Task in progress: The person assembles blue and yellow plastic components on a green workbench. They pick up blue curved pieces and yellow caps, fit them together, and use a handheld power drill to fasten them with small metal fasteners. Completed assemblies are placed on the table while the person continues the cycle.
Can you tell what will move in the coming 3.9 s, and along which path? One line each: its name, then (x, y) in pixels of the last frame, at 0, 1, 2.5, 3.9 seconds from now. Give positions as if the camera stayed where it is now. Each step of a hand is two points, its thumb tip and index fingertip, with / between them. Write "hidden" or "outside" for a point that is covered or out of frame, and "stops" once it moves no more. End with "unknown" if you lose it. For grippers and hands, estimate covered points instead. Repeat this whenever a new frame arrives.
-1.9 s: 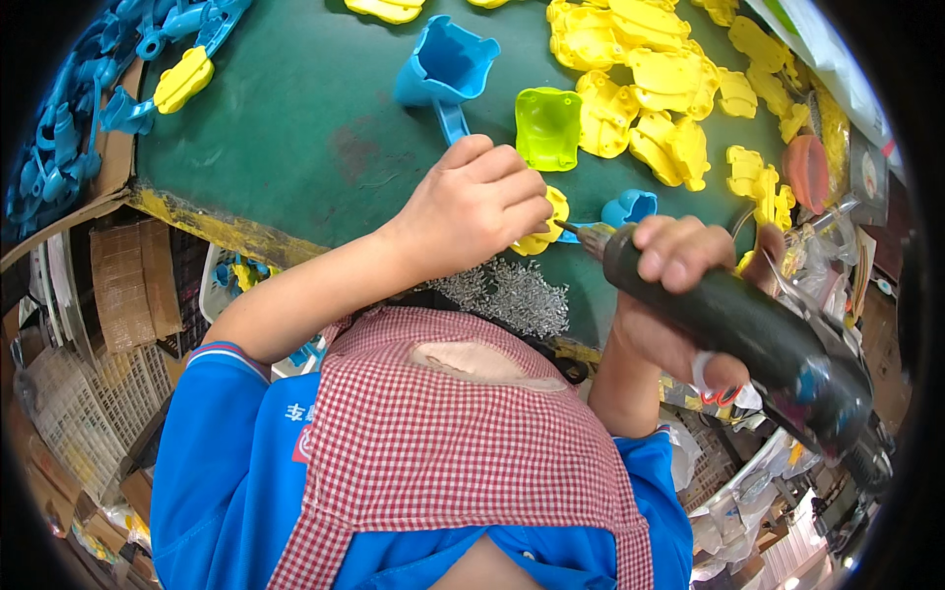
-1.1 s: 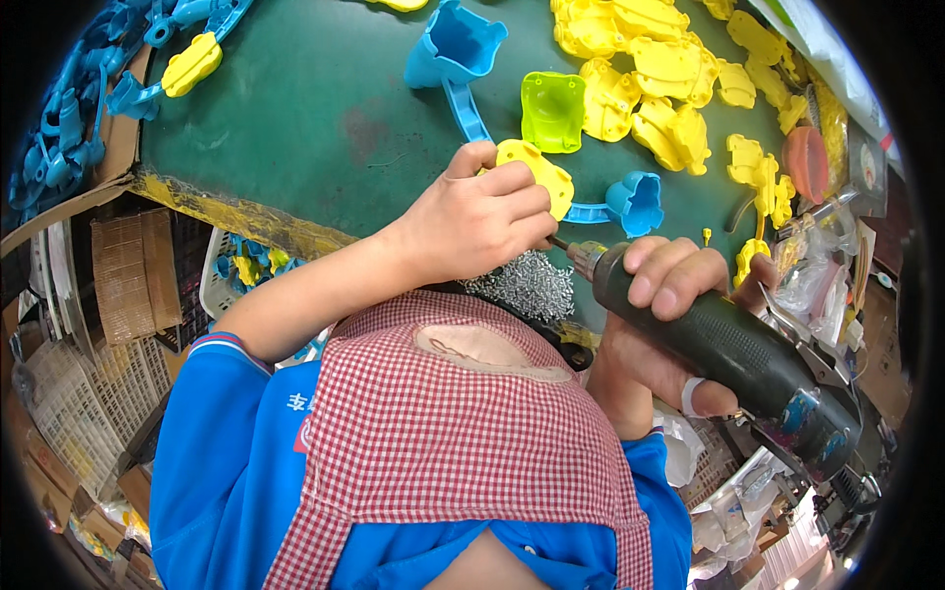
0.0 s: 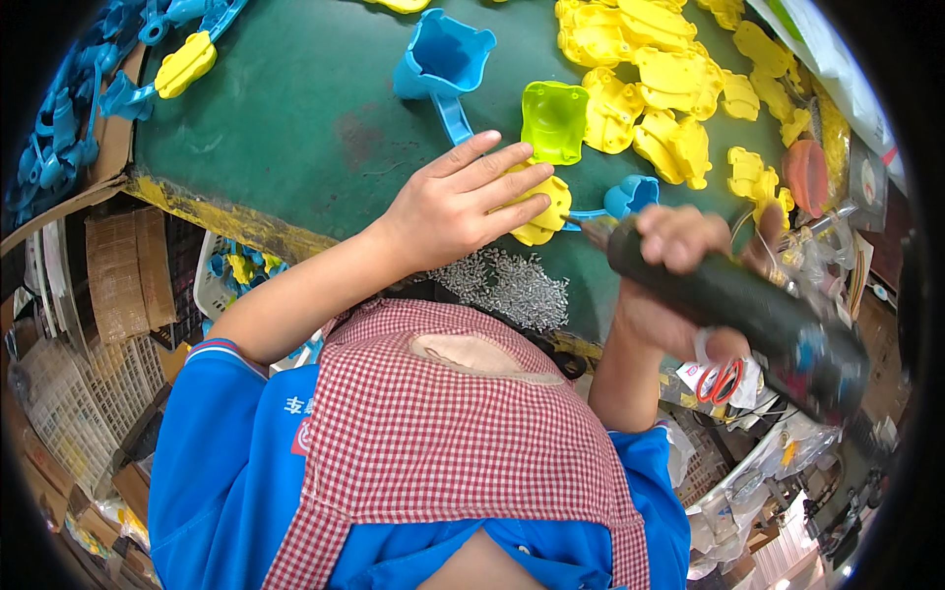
black electric screwdriver: (731, 307) (692, 375) (586, 281) (753, 314)
blue curved handle assembly with yellow plate: (534, 204) (519, 184) (519, 184) (272, 222)
left hand: (508, 208)/(540, 196) (503, 258)/(506, 244) (446, 193)/(450, 163) (280, 244)/(292, 216)
right hand: (719, 402)/(755, 198) (673, 489)/(742, 247) (578, 380)/(602, 163) (771, 482)/(845, 303)

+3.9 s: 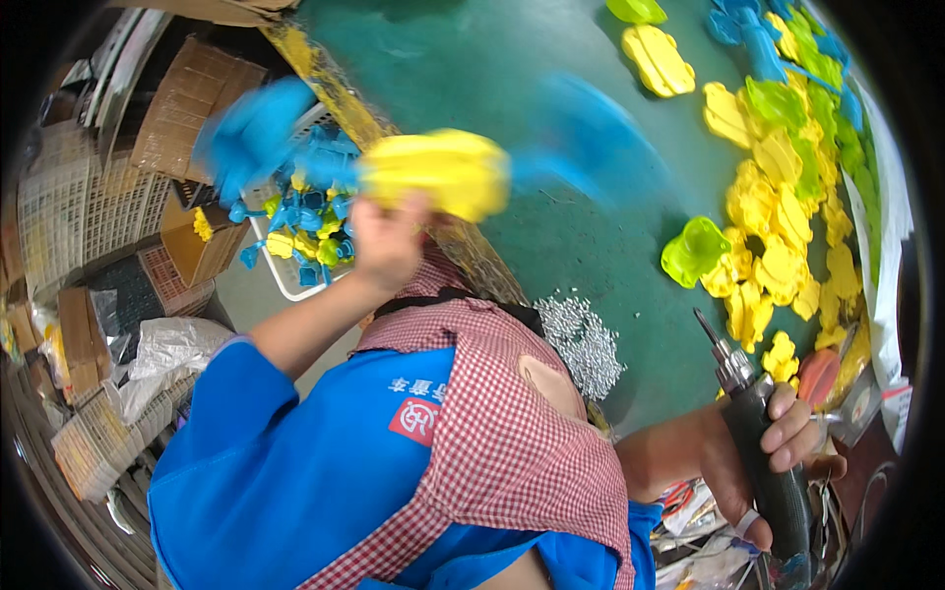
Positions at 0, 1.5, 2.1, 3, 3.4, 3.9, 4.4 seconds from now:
black electric screwdriver: (768, 450) (717, 462) (715, 477) (752, 441) (763, 414) (747, 462) (735, 452)
blue curved handle assembly with yellow plate: outside outside outside (660, 300) (665, 299) (679, 295) (662, 299)
left hand: (433, 200)/(445, 179) (596, 348)/(607, 336) (595, 345)/(609, 336) (646, 300)/(661, 291) (645, 300)/(657, 290) (641, 329)/(652, 317) (623, 313)/(659, 297)
right hand: (738, 560)/(821, 463) (697, 535)/(776, 406) (687, 555)/(781, 439) (713, 506)/(800, 381) (730, 491)/(806, 365) (714, 541)/(810, 435) (691, 524)/(784, 412)

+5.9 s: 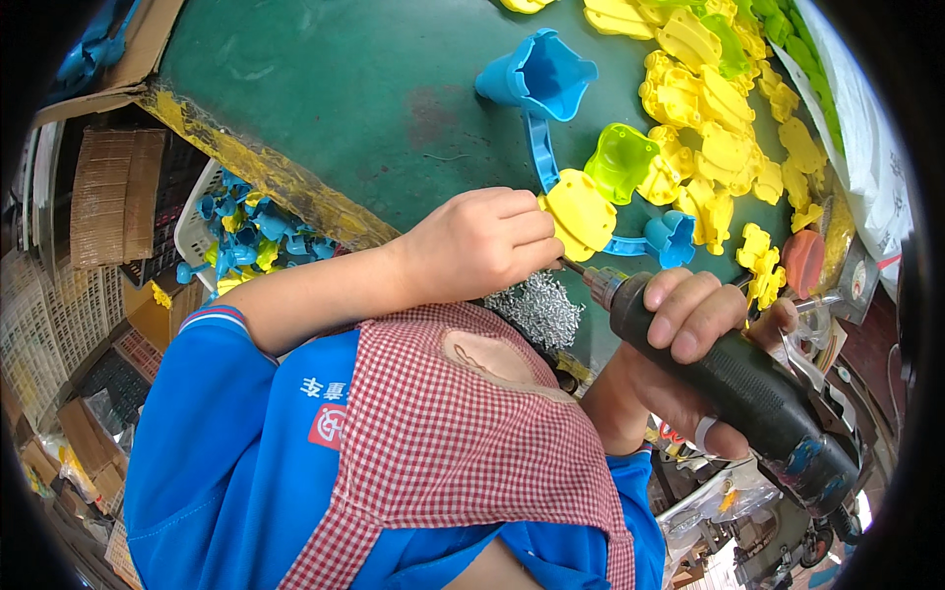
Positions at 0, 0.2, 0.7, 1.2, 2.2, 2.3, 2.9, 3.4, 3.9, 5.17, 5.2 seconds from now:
black electric screwdriver: (731, 376) (731, 383) (739, 327) (716, 353) (722, 407) (720, 412) (704, 425) (714, 414) (705, 373) (779, 390) (775, 409)
left hand: (534, 266)/(549, 246) (540, 266)/(550, 250) (554, 223)/(510, 190) (547, 206)/(547, 175) (547, 274)/(552, 244) (549, 268)/(546, 226) (544, 252)/(536, 216) (538, 257)/(550, 237) (579, 219)/(557, 193) unknown
right hand: (724, 489)/(805, 296) (726, 493)/(813, 302) (723, 451)/(805, 246) (713, 456)/(773, 274) (709, 503)/(795, 345) (701, 511)/(794, 353) (684, 520)/(800, 362) (694, 504)/(806, 349) (642, 425)/(716, 267) (754, 383)/(747, 375) (759, 382)/(753, 389)

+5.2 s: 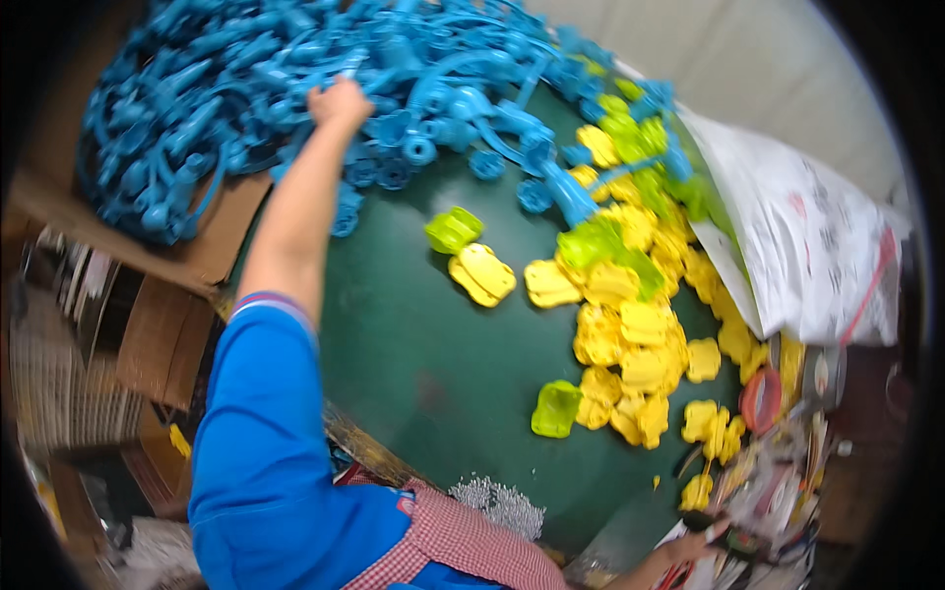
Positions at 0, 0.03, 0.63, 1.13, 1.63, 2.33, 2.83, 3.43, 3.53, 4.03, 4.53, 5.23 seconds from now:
black electric screwdriver: (746, 519) (743, 535) (715, 534) stops
blue curved plastic handle: hidden hidden (626, 182) (695, 295) (661, 336) (603, 328) (487, 351) (473, 383) (449, 383) (462, 390) (465, 384) (452, 383)
yellow plastic base plate: hidden hidden hidden hidden (569, 346) (511, 383) (501, 388) (485, 400) (450, 386) (472, 400) (477, 393) (497, 376)
lime green plastic cap: (557, 409) (557, 409) (557, 409) (557, 409) (557, 409) (557, 409) (557, 409) (557, 409) (557, 409) (516, 398) (535, 378) (498, 410)
left hand: (369, 101)/(344, 76) (365, 100)/(341, 75) (637, 191)/(638, 163) (689, 296)/(688, 284) (554, 329)/(551, 305) (506, 375)/(515, 349) (455, 380)/(490, 355) (470, 397)/(470, 364) (445, 387)/(455, 368) (443, 387)/(458, 378) (442, 384)/(456, 369) (450, 380)/(479, 371)
right hand: (725, 523)/(723, 518) (728, 521)/(731, 526) (607, 383)/(654, 359) (631, 370)/(651, 346) (615, 405)/(612, 404) (537, 406)/(557, 411) (513, 445)/(496, 459) (518, 442)/(505, 445) (530, 433)/(538, 410) (516, 421)/(537, 376) (560, 395)/(566, 373) (499, 441)/(530, 394)

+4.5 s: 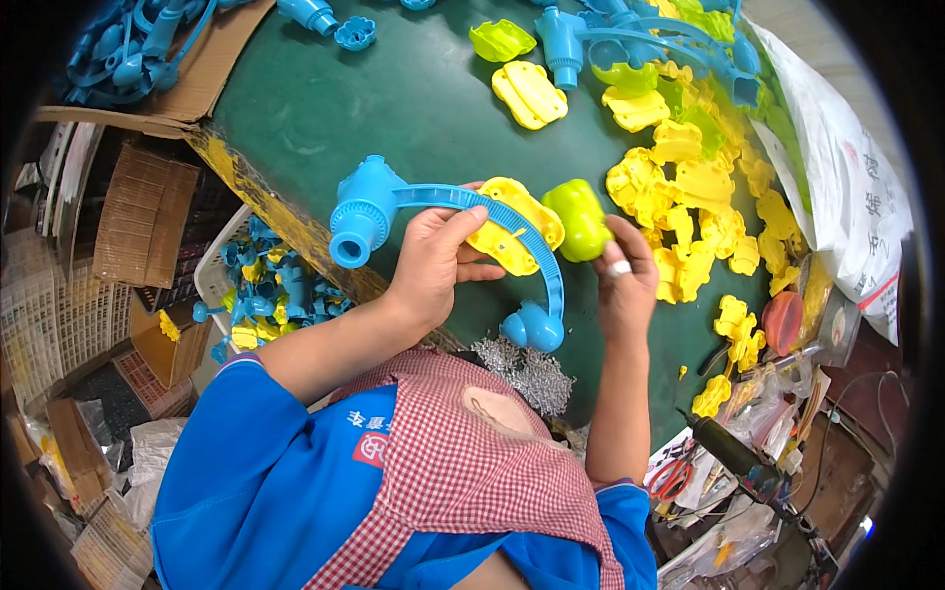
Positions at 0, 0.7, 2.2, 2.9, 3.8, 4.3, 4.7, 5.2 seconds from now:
blue curved plastic handle: (499, 212) (490, 204) (345, 127) stops
yellow plastic base plate: (512, 226) (545, 201) (345, 125) stops
lime green plastic cap: (576, 220) (548, 243) hidden hidden hidden hidden hidden hidden
blue curved plastic handle: (650, 37) (650, 37) (661, 165) (558, 165) (386, 154) (413, 197) (460, 206) (457, 183)
yellow plastic base plate: (529, 94) (529, 94) (543, 175) (541, 204) (405, 169) (438, 220) (486, 232) (515, 166)
lime green plastic cap: (502, 40) (502, 40) (502, 40) (502, 40) (502, 40) (520, 139) (533, 190) (514, 209)
left hand: (477, 205)/(490, 192) (492, 196)/(521, 194) (536, 160)/(539, 128) (537, 196)/(532, 158) (413, 179)/(366, 125) (413, 196)/(432, 187) (451, 202)/(461, 189) (454, 174)/(493, 165)
right hand: (604, 244)/(612, 220) (543, 284)/(588, 227) (640, 242)/(635, 238) (561, 273)/(552, 286) (455, 215)/(457, 255) (531, 140)/(557, 114) (570, 205)/(537, 163) (517, 244)/(558, 182)

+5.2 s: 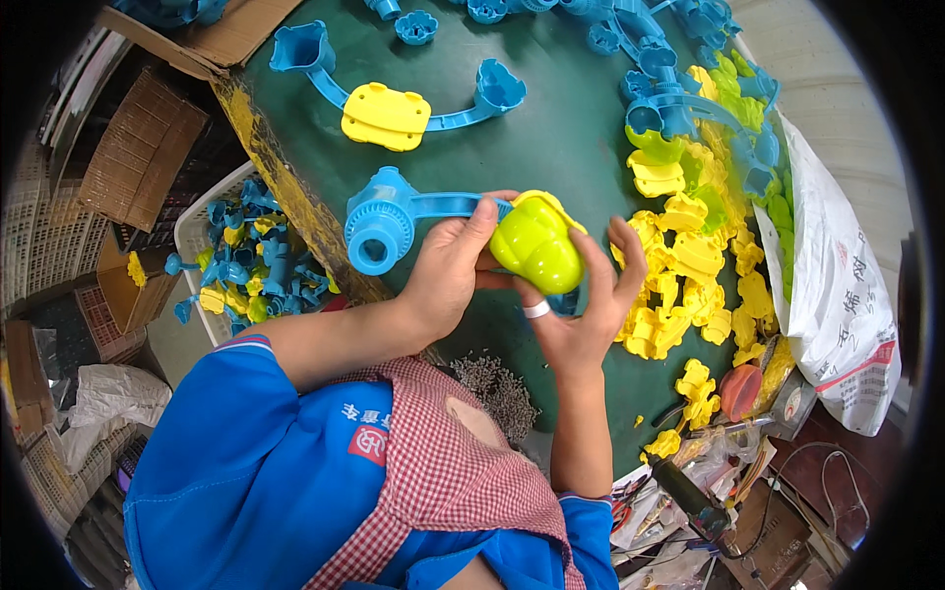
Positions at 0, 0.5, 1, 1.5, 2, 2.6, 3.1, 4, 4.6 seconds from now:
blue curved plastic handle: (487, 206) (457, 188) (451, 197) (411, 125) stops
yellow plastic base plate: (546, 206) (508, 193) (499, 202) (425, 124) stops
lime green plastic cap: (536, 246) (511, 231) (504, 245) hidden hidden hidden hidden hidden hidden
blue curved plastic handle: (709, 106) (709, 106) (709, 106) (709, 106) (754, 190) (674, 228) (657, 200) (527, 184) (496, 231)
yellow plastic base plate: hidden hidden hidden hidden (658, 176) (565, 232) (561, 252) (549, 225) (511, 257)
lime green plastic cap: hidden hidden hidden hidden (658, 194) (658, 194) (658, 194) (658, 194) (571, 255)
left hand: (488, 198)/(522, 198) (487, 222)/(492, 191) (478, 236)/(488, 194) (365, 167)/(342, 143) (619, 224)/(647, 205) (560, 247)/(559, 210) (538, 216)/(541, 191) (556, 239)/(542, 172) (505, 234)/(515, 237)
right hand: (526, 277)/(582, 232) (497, 286)/(549, 218) (487, 303)/(542, 234) (634, 166)/(645, 142) (765, 198)/(761, 193) (614, 303)/(603, 298) (568, 275)/(585, 296) (552, 293)/(523, 315) (579, 230)/(589, 207)

